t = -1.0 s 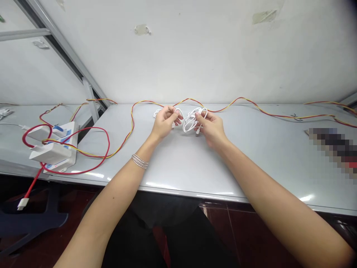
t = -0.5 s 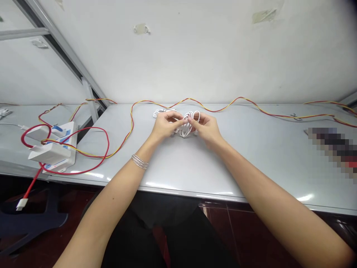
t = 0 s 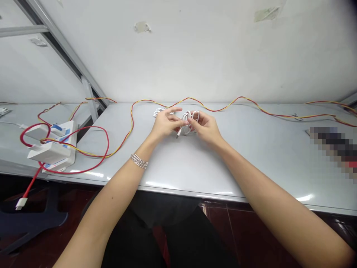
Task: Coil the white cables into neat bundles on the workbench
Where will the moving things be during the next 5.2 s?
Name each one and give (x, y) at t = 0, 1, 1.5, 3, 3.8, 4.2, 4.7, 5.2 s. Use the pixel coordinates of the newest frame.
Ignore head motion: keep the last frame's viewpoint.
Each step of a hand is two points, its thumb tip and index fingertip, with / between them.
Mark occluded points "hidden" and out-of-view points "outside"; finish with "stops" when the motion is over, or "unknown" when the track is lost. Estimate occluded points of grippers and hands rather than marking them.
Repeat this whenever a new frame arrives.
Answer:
left hand: (189, 123)/(184, 112) (188, 114)/(185, 124) (187, 121)/(185, 123) (193, 127)/(191, 123) (188, 118)/(182, 120) (187, 123)/(184, 116) (190, 123)/(187, 115) (191, 119)/(187, 115)
right hand: (186, 117)/(190, 121) (185, 120)/(183, 119) (185, 122)/(182, 122) (190, 114)/(190, 112) (191, 112)/(192, 116) (187, 117)/(188, 113) (190, 121)/(188, 110) (190, 120)/(191, 110)

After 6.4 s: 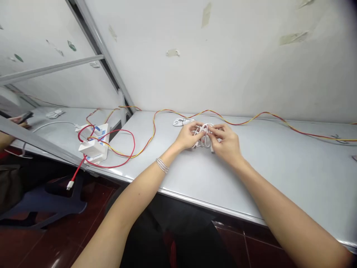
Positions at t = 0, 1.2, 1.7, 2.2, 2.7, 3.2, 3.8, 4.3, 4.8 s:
left hand: (207, 132)/(205, 128) (198, 129)/(199, 127) (205, 129)/(202, 130) (208, 135)/(207, 128) (207, 128)/(202, 128) (208, 132)/(206, 130) (206, 131)/(201, 131) (204, 131)/(204, 127) (203, 128)/(201, 127)
right hand: (209, 133)/(204, 128) (204, 135)/(204, 135) (205, 138)/(206, 133) (205, 133)/(209, 133) (201, 137)/(207, 133) (201, 134)/(209, 138) (201, 133)/(205, 134) (204, 137)/(202, 131) (203, 135)/(201, 133)

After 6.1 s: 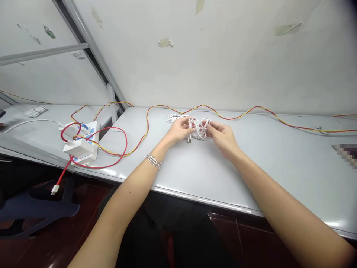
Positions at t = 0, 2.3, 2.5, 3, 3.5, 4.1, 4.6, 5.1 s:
white charging cable: (199, 129) (196, 139) (196, 142) (196, 141) (194, 137) (197, 133) (195, 131) (194, 137)
left hand: (196, 129)/(197, 119) (182, 146)/(189, 132) (182, 151)/(191, 139) (190, 141)/(191, 140) (192, 129)/(188, 128) (193, 123)/(192, 124) (203, 128)/(201, 126) (202, 128)/(201, 124)

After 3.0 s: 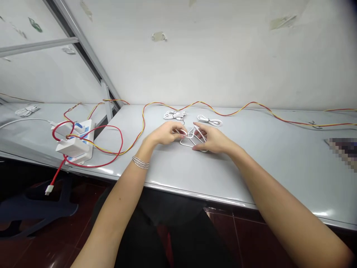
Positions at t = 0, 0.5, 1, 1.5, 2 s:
white charging cable: (192, 138) (190, 134) (193, 129) (191, 128) (190, 134)
left hand: (186, 138)/(187, 137) (188, 126)/(183, 125) (189, 119)/(188, 120) (199, 125)/(197, 123) (198, 124)/(197, 121)
right hand: (193, 149)/(192, 124) (196, 150)/(189, 119) (195, 132)/(190, 124) (189, 136)/(192, 118) (180, 150)/(189, 117)

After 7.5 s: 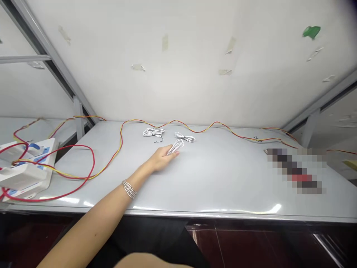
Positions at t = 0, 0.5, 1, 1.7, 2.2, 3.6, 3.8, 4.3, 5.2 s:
white charging cable: (175, 147) (174, 147) (173, 141) (170, 143) (170, 141) (167, 139) (165, 138) (165, 139) (167, 143)
left hand: (178, 152)/(170, 156) (178, 152)/(172, 156) (175, 146)/(173, 152) (173, 147)/(172, 141) (170, 145)/(170, 151) (167, 141)/(169, 145) (167, 139)/(167, 145) (161, 134)/(164, 147) (164, 144)/(161, 142)

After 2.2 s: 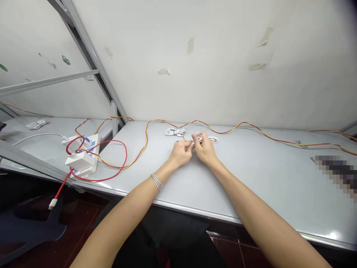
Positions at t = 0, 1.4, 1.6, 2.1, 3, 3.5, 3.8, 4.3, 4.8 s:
left hand: (193, 145)/(193, 151) (191, 141)/(192, 145) (191, 139)/(190, 145) (184, 134)/(187, 147) (187, 144)/(185, 141) (188, 136)/(182, 139) (187, 136)/(182, 139) (190, 137)/(184, 139) (192, 142)/(187, 142)
right hand: (193, 134)/(195, 138) (190, 136)/(190, 139) (190, 140)/(188, 137) (190, 143)/(190, 137) (191, 147)/(187, 134) (184, 144)/(183, 141) (184, 142)/(183, 144) (185, 139)/(186, 145) (188, 140)/(191, 144)

